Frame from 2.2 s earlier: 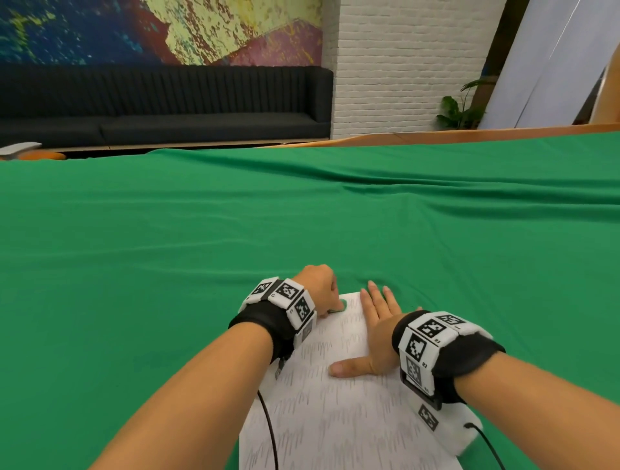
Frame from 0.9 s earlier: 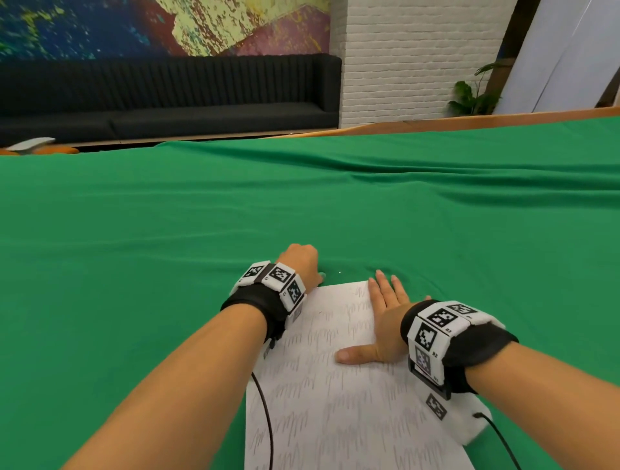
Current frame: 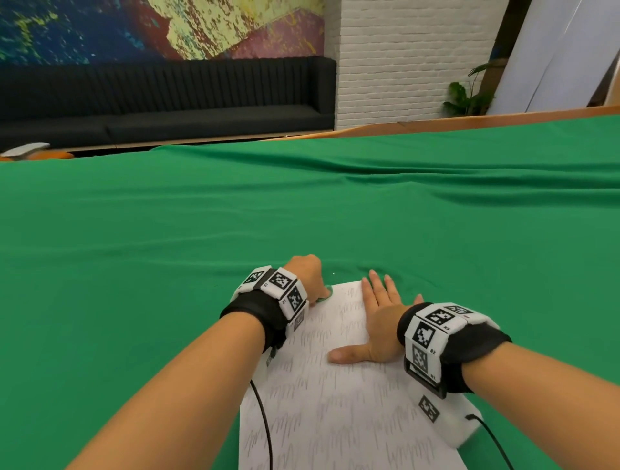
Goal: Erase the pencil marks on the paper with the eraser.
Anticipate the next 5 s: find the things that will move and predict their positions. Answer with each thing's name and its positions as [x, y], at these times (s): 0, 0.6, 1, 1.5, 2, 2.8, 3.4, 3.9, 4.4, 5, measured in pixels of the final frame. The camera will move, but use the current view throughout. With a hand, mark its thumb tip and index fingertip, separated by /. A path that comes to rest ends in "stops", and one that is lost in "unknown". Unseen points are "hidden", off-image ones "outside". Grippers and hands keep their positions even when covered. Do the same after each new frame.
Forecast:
small green eraser: [328, 291] [351, 293] [355, 289] [350, 278] [362, 286] [354, 288] hidden hidden [266, 299] [304, 290]
left hand: [327, 290]/[314, 290] [351, 292]/[344, 289] [353, 286]/[347, 283] [348, 279]/[343, 278] [357, 283]/[351, 281] [351, 287]/[341, 288] [361, 279]/[348, 279] [314, 278]/[297, 273] [265, 302]/[261, 295] [265, 329]/[266, 292]
right hand: [328, 359]/[365, 280] [341, 363]/[370, 283] [343, 363]/[372, 282] [342, 363]/[371, 282] [342, 363]/[371, 283] [342, 363]/[371, 282] [342, 362]/[372, 282] [342, 360]/[371, 281] [323, 296]/[335, 254] [310, 287]/[316, 294]

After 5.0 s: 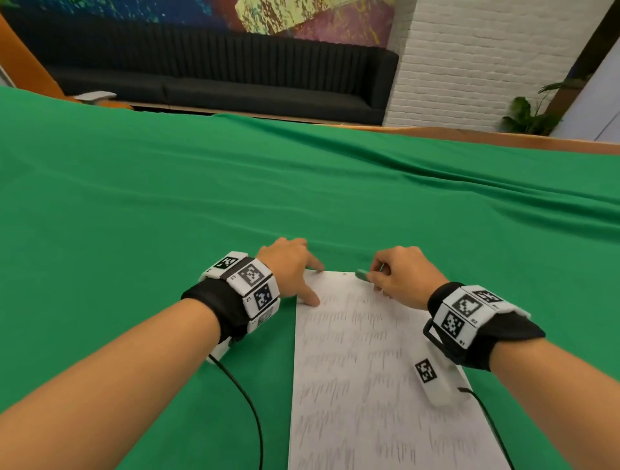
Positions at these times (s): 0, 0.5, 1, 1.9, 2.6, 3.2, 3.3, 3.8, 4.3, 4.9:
small green eraser: [362, 275] [323, 275] [370, 269] [378, 274] [391, 270] [402, 278] [414, 276] [415, 267] [394, 280] [414, 278]
right hand: [369, 273]/[374, 281] [324, 274]/[343, 283] [371, 272]/[389, 281] [381, 279]/[394, 288] [394, 277]/[407, 287] [402, 283]/[424, 289] [414, 279]/[436, 286] [413, 266]/[435, 277] [393, 277]/[412, 291] [414, 277]/[434, 284]

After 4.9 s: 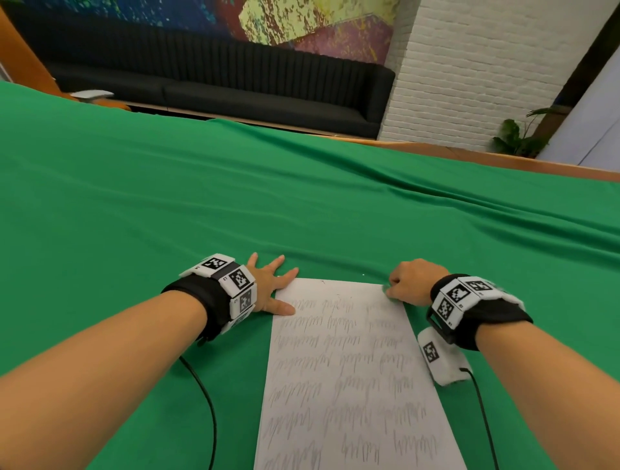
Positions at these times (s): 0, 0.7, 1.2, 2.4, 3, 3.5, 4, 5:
small green eraser: [387, 288] [327, 291] [283, 293] [285, 305] [289, 300] [298, 294] [293, 296] [298, 297]
left hand: [295, 311]/[296, 271] [279, 328]/[294, 277] [277, 331]/[289, 279] [277, 331]/[288, 275] [275, 333]/[282, 282] [281, 334]/[287, 289] [283, 334]/[293, 287] [283, 333]/[294, 284]
right hand: [387, 287]/[404, 294] [301, 283]/[299, 297] [280, 291]/[282, 286] [282, 304]/[290, 304] [286, 299]/[298, 304] [293, 294]/[306, 297] [289, 294]/[302, 298] [296, 299]/[306, 303]

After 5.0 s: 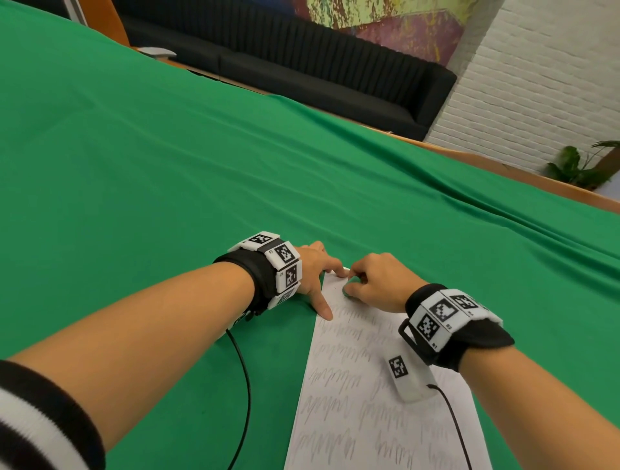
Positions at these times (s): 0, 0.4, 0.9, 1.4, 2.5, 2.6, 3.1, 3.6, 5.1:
small green eraser: [350, 286] [360, 284] [362, 284] [364, 286] [358, 291] [368, 286] [342, 290] [360, 281] [371, 299]
left hand: [330, 318]/[344, 273] [333, 317]/[346, 271] [332, 317]/[346, 271] [332, 318]/[346, 271] [331, 317]/[344, 272] [331, 317]/[344, 272] [331, 317]/[343, 273] [331, 316]/[345, 271] [364, 323]/[375, 278]
right hand: [347, 287]/[358, 294] [356, 283]/[364, 291] [356, 285]/[365, 291] [360, 286]/[369, 294] [354, 291]/[366, 297] [365, 285]/[379, 290] [341, 290]/[361, 294] [357, 277]/[377, 289] [372, 295]/[381, 298]

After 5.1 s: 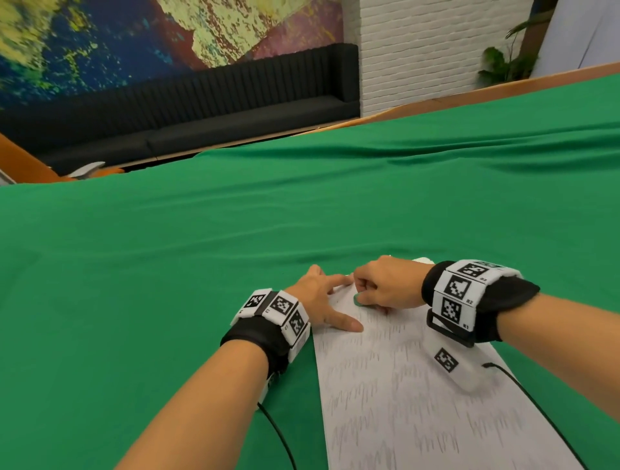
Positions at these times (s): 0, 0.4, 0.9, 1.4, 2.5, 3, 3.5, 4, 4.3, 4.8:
small green eraser: [357, 299] [357, 291] [362, 290] [366, 292] [373, 287] [379, 285] [378, 289] [380, 285] [385, 282] [383, 289]
right hand: [356, 296]/[366, 294] [355, 291]/[364, 286] [356, 293]/[366, 290] [362, 292]/[373, 290] [368, 288]/[379, 290] [375, 285]/[386, 284] [373, 289]/[391, 288] [378, 283]/[393, 285] [381, 282]/[396, 283] [382, 288]/[400, 288]

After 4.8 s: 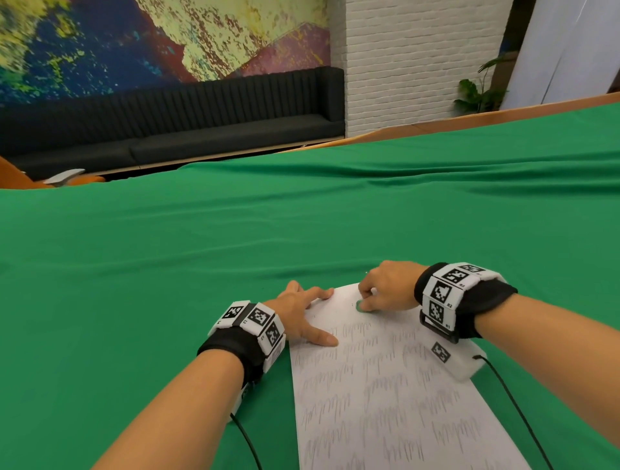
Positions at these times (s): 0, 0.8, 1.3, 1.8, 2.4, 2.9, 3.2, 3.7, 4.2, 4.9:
small green eraser: [359, 305] [334, 301] [342, 290] [309, 314] [343, 293] [339, 299] [349, 290] [364, 278] [368, 284] [374, 292]
left hand: [336, 342]/[330, 291] [336, 342]/[331, 294] [336, 341]/[330, 291] [334, 342]/[327, 306] [336, 341]/[330, 290] [336, 342]/[329, 291] [335, 340]/[328, 290] [337, 341]/[330, 290] [371, 327]/[351, 293] [373, 331]/[365, 282]
right hand: [358, 304]/[375, 305] [332, 301]/[340, 303] [339, 290]/[352, 294] [308, 316]/[315, 316] [341, 292]/[357, 298] [338, 299]/[357, 303] [345, 291]/[365, 296] [361, 282]/[381, 279] [366, 264]/[377, 278] [370, 293]/[374, 286]

